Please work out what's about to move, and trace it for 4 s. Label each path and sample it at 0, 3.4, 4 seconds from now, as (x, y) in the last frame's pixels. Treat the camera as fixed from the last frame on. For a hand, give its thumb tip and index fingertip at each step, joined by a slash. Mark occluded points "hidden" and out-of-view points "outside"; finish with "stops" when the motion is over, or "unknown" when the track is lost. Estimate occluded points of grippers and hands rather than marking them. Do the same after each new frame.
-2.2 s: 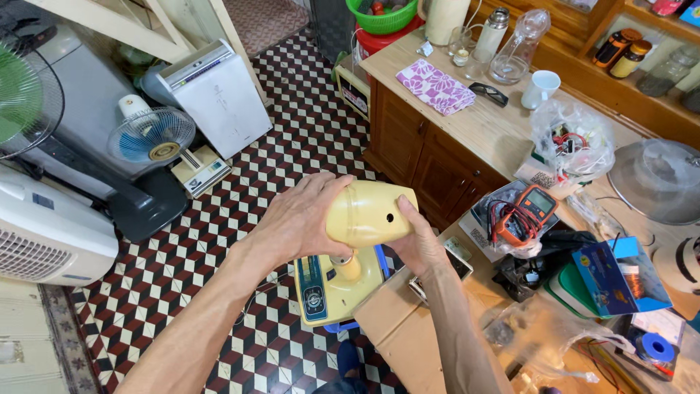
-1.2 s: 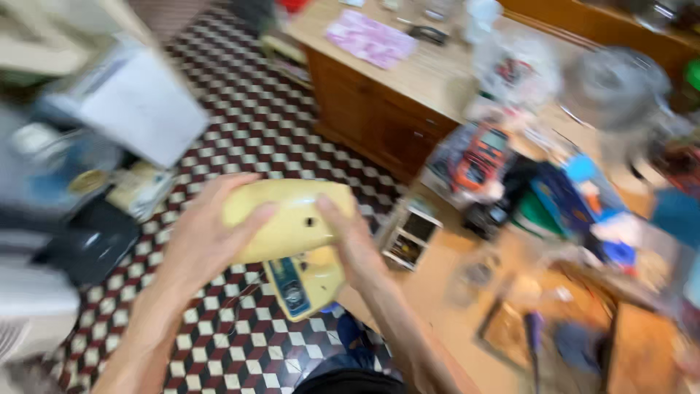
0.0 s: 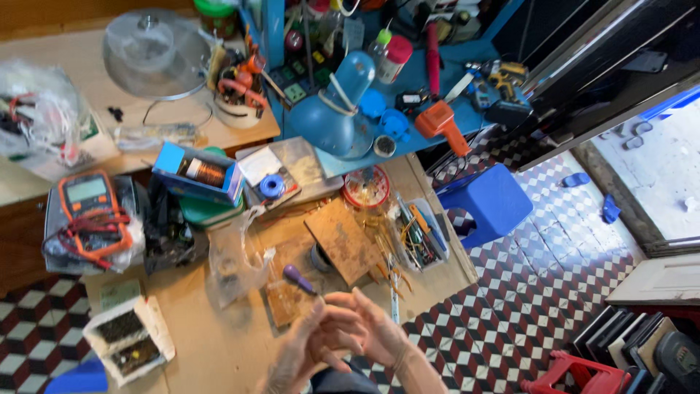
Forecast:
yellow and black cordless drill: (505, 83) (128, 276) outside
left hand: (314, 305)/(347, 316) outside outside
right hand: (358, 293)/(330, 300) (149, 267)/(141, 249) outside

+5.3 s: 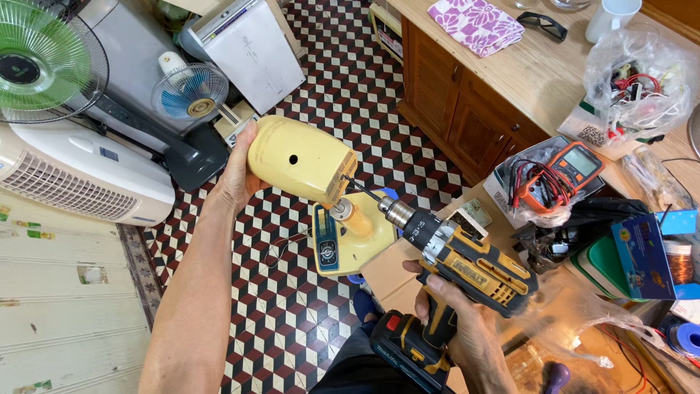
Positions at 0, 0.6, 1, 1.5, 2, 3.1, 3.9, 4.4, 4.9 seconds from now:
yellow and black cordless drill: (459, 274) (459, 271) (461, 269) (469, 254) (472, 251) (480, 255) outside outside (494, 383)
yellow fan body with motor: (348, 217) (348, 216) (346, 215) (347, 215) (372, 242) stops
left hand: (250, 127)/(276, 133) (252, 124)/(277, 130) (253, 125)/(276, 130) (253, 121)/(276, 128) (230, 150)/(248, 153) (359, 174)/(365, 165) (353, 194)/(364, 188) (544, 379)/(542, 370) (530, 335)/(533, 327)
right hand: (431, 280)/(425, 259) (432, 277)/(427, 256) (432, 274)/(426, 255) (448, 256)/(443, 242) (461, 249)/(454, 236) (474, 241)/(461, 228) (518, 384)/(518, 379) (494, 357)/(487, 344) (465, 375)/(460, 370)

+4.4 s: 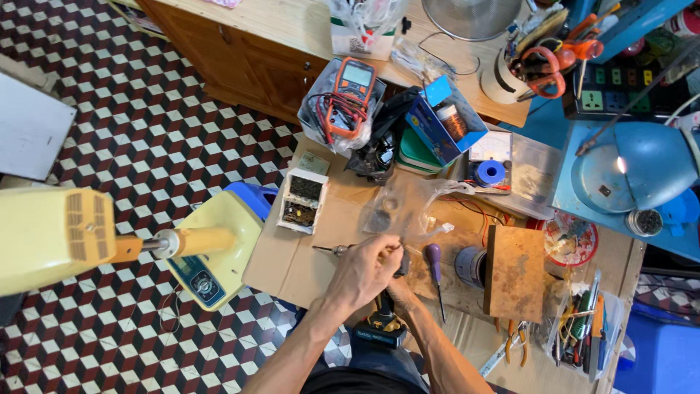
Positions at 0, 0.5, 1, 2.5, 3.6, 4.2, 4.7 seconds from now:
yellow fan motor cover: (52, 235) (52, 235) (52, 235) (52, 235) outside (397, 183) (397, 211)
yellow and black cordless drill: (381, 295) (387, 277) (382, 276) (326, 256) stops
clear plastic bag with small parts: (402, 208) (396, 206) (391, 208) (357, 201) stops
left hand: (398, 251)/(396, 246) (392, 224)/(393, 217) (389, 226)/(389, 221) (349, 239)/(341, 215) outside outside outside
right hand: (377, 259)/(370, 252) (368, 287)/(366, 285) (364, 289)/(364, 293) (357, 208)/(358, 189) (183, 188)/(184, 107) (420, 189)/(452, 151) (415, 192)/(444, 160)

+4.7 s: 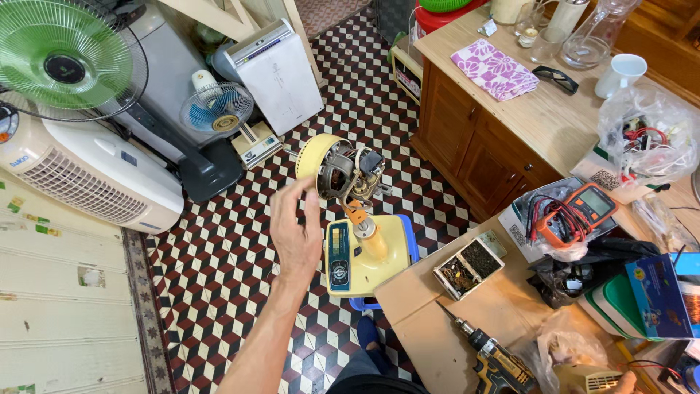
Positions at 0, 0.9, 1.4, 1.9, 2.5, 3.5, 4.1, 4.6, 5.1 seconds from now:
yellow fan body with motor: (365, 232) (365, 232) (365, 232) (365, 232) (365, 232) (370, 245) (361, 253) (359, 259) (359, 259)
left hand: (316, 194)/(310, 178) (346, 205)/(345, 205) (355, 202)/(357, 203) (361, 209)/(359, 206) (329, 216)/(330, 223) (377, 226)/(364, 215) (359, 230)/(349, 222) (350, 257)/(337, 239) (437, 383)/(433, 354)
right hand: (582, 364)/(641, 360) (506, 340)/(542, 322) (494, 332)/(525, 310) (468, 324)/(489, 301) (418, 291)/(432, 269) (463, 384)/(479, 365) outside outside outside

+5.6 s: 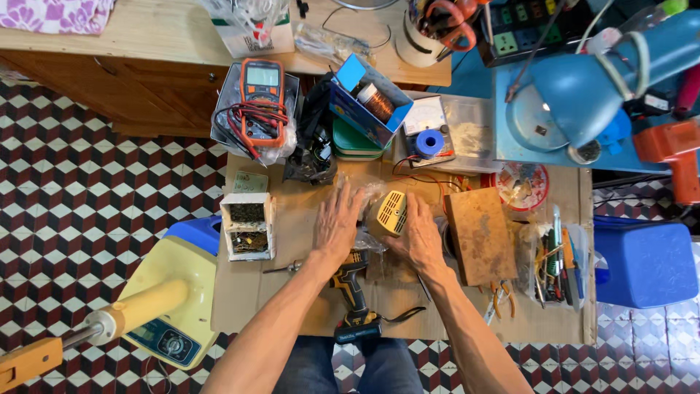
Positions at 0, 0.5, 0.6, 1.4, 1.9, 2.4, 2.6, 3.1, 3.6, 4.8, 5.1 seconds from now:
yellow fan motor cover: (387, 214) (386, 209) (370, 227) (331, 211) (309, 230) (328, 237) (324, 225) (326, 225) (322, 202) (313, 229) (313, 227)
clear plastic bag with small parts: (361, 202) (353, 199) (357, 178) (333, 185) (325, 201) (324, 207) (332, 208) (339, 208) (331, 189) (321, 217) (309, 210)
left hand: (347, 219)/(355, 189) (330, 192)/(329, 198) (330, 193)/(331, 190) (313, 212)/(312, 206) (318, 245)/(288, 218) (318, 237)/(290, 214) (341, 251)/(305, 207) (333, 218)/(297, 194) (343, 219)/(298, 182) (290, 221)/(288, 206) (285, 223)/(282, 206)
right hand: (383, 240)/(411, 191) (394, 225)/(408, 209) (382, 228)/(392, 215) (336, 236)/(348, 184) (357, 247)/(357, 240) (371, 246)/(369, 241) (369, 241)/(369, 235) (369, 245)/(360, 240) (356, 258)/(361, 259) (365, 242)/(369, 242) (344, 230)/(353, 226)

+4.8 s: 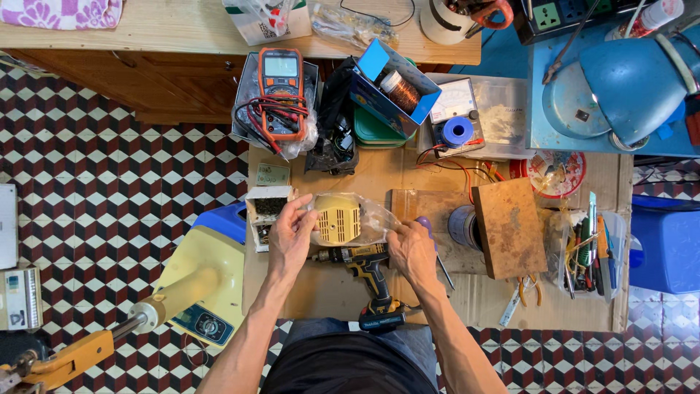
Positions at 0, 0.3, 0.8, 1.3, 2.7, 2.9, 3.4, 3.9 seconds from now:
yellow fan motor cover: (337, 220) (337, 219) (347, 205) (349, 215) (654, 205) outside outside outside
clear plastic bag with small parts: (350, 219) (341, 213) (351, 200) (344, 214) (666, 210) outside outside outside
left hand: (314, 213)/(311, 197) (309, 215)/(305, 197) (321, 212)/(320, 201) (351, 212)/(338, 183) (491, 228)/(486, 190) (467, 210)/(460, 179) unknown
right hand: (389, 231)/(393, 230) (368, 219)/(376, 214) (337, 225)/(335, 213) (372, 244)/(380, 200) outside outside outside outside

